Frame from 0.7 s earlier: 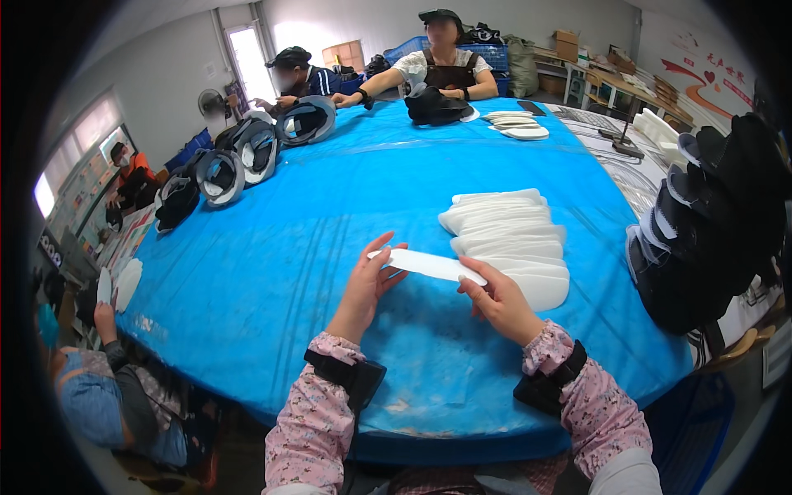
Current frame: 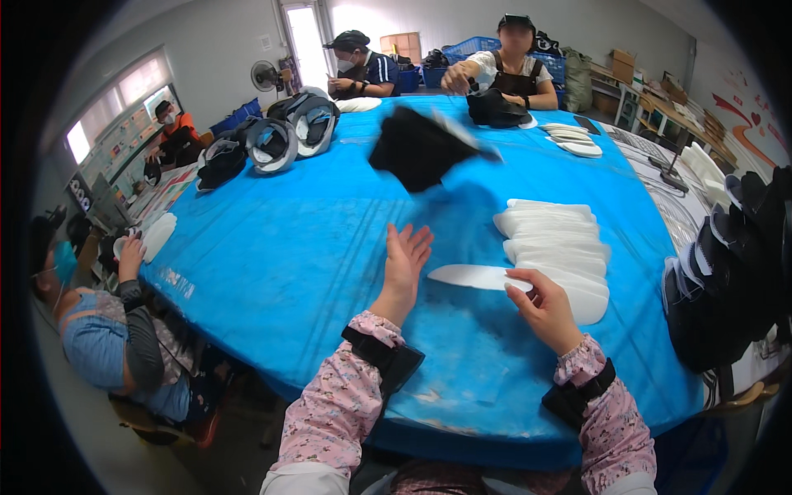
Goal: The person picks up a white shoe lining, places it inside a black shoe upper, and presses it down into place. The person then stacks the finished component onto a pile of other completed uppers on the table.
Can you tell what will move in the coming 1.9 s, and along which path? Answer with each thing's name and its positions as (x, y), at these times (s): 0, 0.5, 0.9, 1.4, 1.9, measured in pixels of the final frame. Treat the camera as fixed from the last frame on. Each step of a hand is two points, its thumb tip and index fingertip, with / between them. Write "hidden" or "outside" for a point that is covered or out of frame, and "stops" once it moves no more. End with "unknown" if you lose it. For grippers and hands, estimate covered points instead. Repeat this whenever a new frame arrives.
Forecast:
white oval shoe lining: (479, 277) (491, 275) (480, 278) (490, 286) (496, 284)
black cap-shaped upper with gray trim: (424, 147) (430, 207) (411, 206) (447, 222) (423, 219)
left hand: (394, 224)/(421, 224) (373, 219)/(388, 215) (389, 212)/(356, 195) (413, 194)/(400, 200) (387, 263)/(377, 240)
right hand: (510, 292)/(511, 277) (518, 287)/(517, 276) (515, 295)/(516, 270) (518, 290)/(510, 261) (513, 290)/(512, 259)

